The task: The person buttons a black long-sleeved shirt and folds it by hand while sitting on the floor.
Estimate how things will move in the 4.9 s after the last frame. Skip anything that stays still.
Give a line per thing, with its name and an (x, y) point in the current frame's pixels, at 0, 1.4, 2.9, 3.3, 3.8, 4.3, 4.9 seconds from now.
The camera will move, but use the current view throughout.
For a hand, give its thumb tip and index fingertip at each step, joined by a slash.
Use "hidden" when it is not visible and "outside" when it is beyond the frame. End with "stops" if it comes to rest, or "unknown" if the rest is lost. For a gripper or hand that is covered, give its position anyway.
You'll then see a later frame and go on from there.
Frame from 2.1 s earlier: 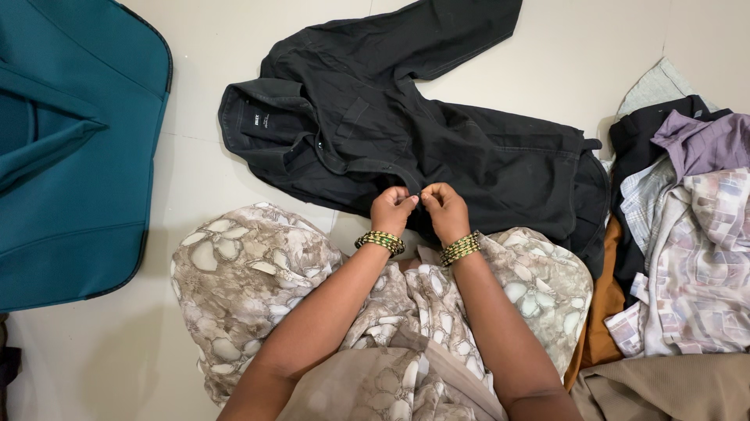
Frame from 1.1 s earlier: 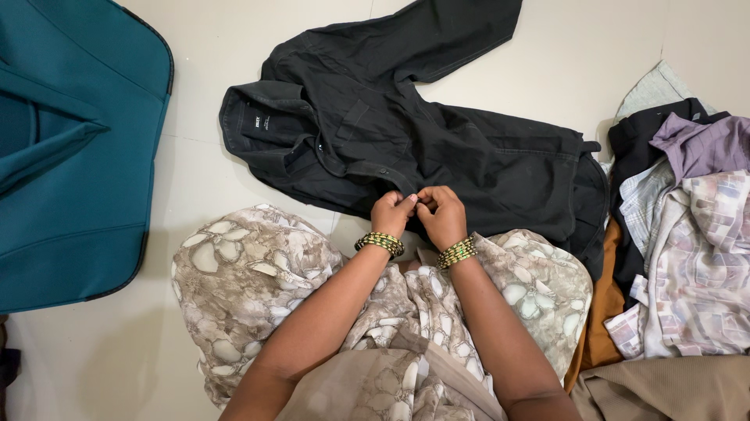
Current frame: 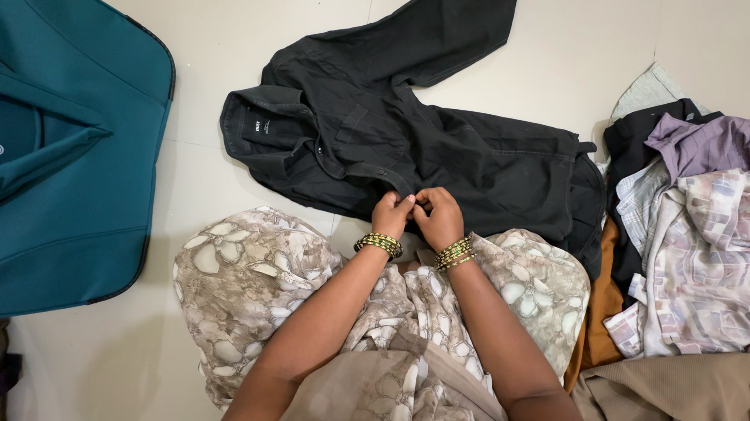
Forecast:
black long-sleeved shirt: (408, 145) (419, 160) (428, 177) (420, 180) (423, 173) (437, 98) (420, 106)
left hand: (412, 197)/(411, 200) (276, 105)/(276, 113) (265, 115)/(231, 77) (345, 112)/(320, 66) (301, 132)/(289, 108) outside (427, 187)/(419, 177)
right hand: (416, 206)/(420, 198) (564, 190)/(591, 188) (679, 201)/(679, 187) (657, 244)/(668, 221) (688, 215)/(691, 210) (675, 110)/(701, 96) (472, 172)/(482, 151)

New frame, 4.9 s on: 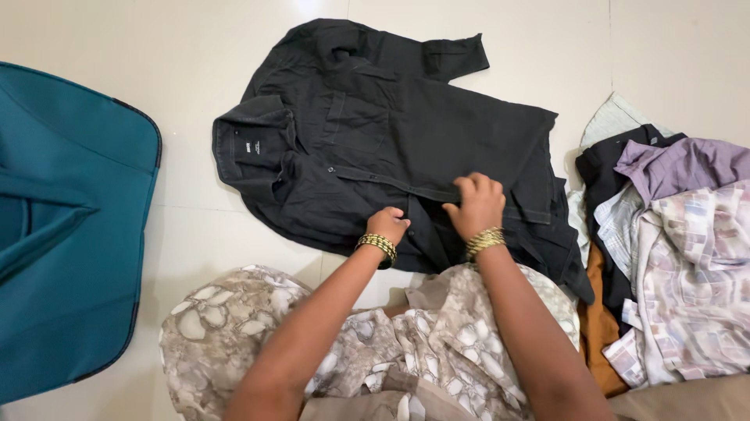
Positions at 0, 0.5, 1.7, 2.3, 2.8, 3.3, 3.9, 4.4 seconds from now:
black long-sleeved shirt: (393, 146) (387, 148) (385, 157) stops
left hand: (409, 222)/(400, 213) (410, 223)/(401, 227) (415, 229)/(409, 229) (416, 234)/(417, 228) (411, 235)/(414, 235) (413, 230)/(406, 236) (411, 229)/(406, 230) (393, 209)/(386, 208)
right hand: (449, 207)/(456, 186) (446, 201)/(446, 198) (426, 231)/(424, 233) (424, 232)/(422, 233) (421, 238)/(420, 237) (415, 240)/(419, 242) (418, 232)/(419, 238) (430, 220)/(431, 215)

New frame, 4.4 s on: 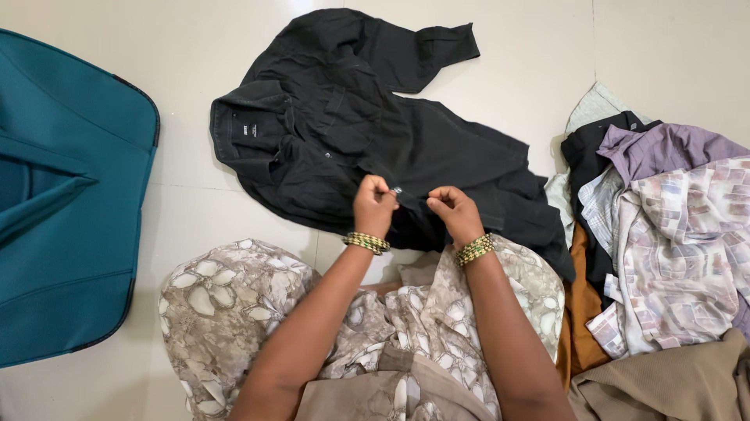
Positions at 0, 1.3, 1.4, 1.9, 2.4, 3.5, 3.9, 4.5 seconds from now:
left hand: (393, 189)/(387, 188) (413, 210)/(404, 202) (408, 208)/(394, 212) (403, 209)/(398, 211) (391, 217)/(384, 209) (403, 225)/(401, 212) (391, 224)/(386, 212) (405, 230)/(405, 219)
right hand: (429, 200)/(430, 197) (437, 183)/(438, 178) (443, 183)/(446, 176) (435, 201)/(436, 200) (447, 203)/(448, 201) (415, 221)/(414, 219) (429, 223)/(427, 217) (410, 236)/(412, 232)

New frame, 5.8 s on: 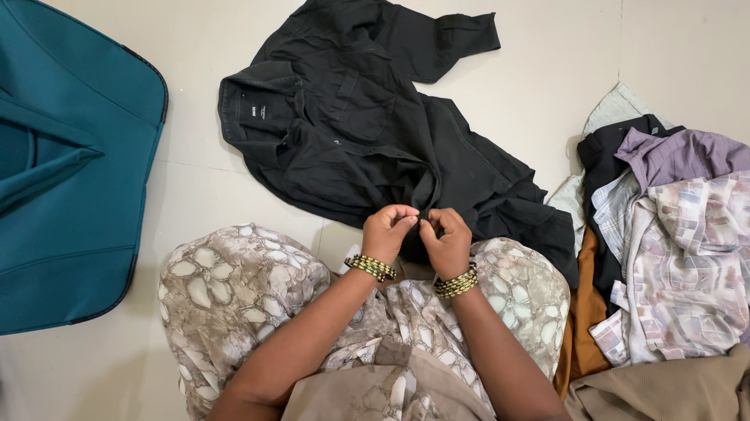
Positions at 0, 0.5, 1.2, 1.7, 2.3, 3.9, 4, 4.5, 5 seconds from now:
left hand: (414, 217)/(416, 214) (411, 217)/(412, 212) (408, 218)/(409, 215) (414, 218)/(412, 216) (408, 215)/(404, 216) (402, 214)/(390, 223) (403, 213)/(391, 222) (405, 226)/(401, 220) (411, 259)/(413, 218)
right hand: (422, 221)/(428, 219) (422, 222)/(426, 223) (420, 225)/(422, 225) (418, 222)/(422, 222) (414, 226)/(419, 224) (410, 225)/(413, 223) (413, 222)/(413, 222) (425, 223)/(423, 223) (571, 281)/(580, 264)

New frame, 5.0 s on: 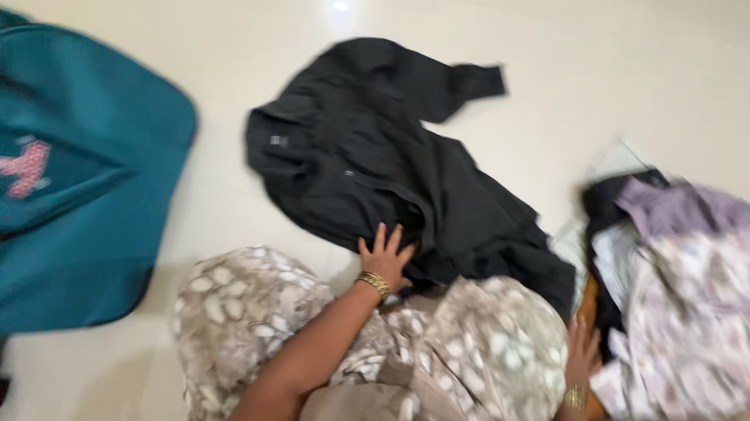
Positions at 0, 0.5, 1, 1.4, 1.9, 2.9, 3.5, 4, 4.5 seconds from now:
black long-sleeved shirt: (398, 170) (396, 168) (396, 163) (402, 160) (410, 177) (405, 253) (395, 247) (408, 244) (497, 214)
pile of mixed clothes: (668, 287) (656, 260) (646, 270) (666, 268) (672, 309) stops
left hand: (410, 286)/(414, 245) (405, 259)/(409, 224) (405, 252)/(407, 219) (312, 194)/(311, 188) (379, 230)/(369, 228) (379, 309)/(370, 277) (318, 278)/(337, 261) (315, 294)/(325, 239) (265, 130)/(254, 109)
right hand: (571, 318)/(579, 301) (592, 301)/(613, 289) (616, 280)/(634, 279) (569, 286)/(606, 282) (503, 307)/(511, 280) (469, 233)/(455, 217) (470, 266)/(463, 252) (464, 240)/(464, 225) outside/(675, 11)

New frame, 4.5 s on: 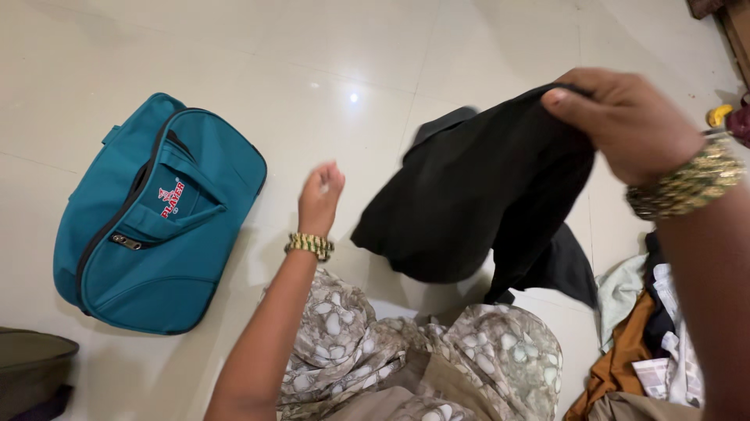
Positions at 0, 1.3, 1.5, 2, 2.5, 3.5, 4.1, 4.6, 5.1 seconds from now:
black long-sleeved shirt: (486, 193) (552, 191) (274, 267) (566, 198) (435, 182) (420, 190) (432, 202) (433, 211) (424, 213)
left hand: (343, 173)/(334, 163) (575, 67)/(595, 19) (650, 240)/(667, 208) (509, 233)/(508, 215) (345, 207)/(336, 188) (278, 250)/(278, 254) (316, 271)/(327, 251) (341, 259)/(340, 253) (350, 243)/(344, 225)
right hand: (552, 99)/(542, 105) (568, 64)/(563, 56) (572, 7)/outside outside (416, 165)/(420, 133) (494, 299)/(507, 298) (516, 299)/(528, 296) (520, 281)/(528, 271) (491, 272)/(505, 258)

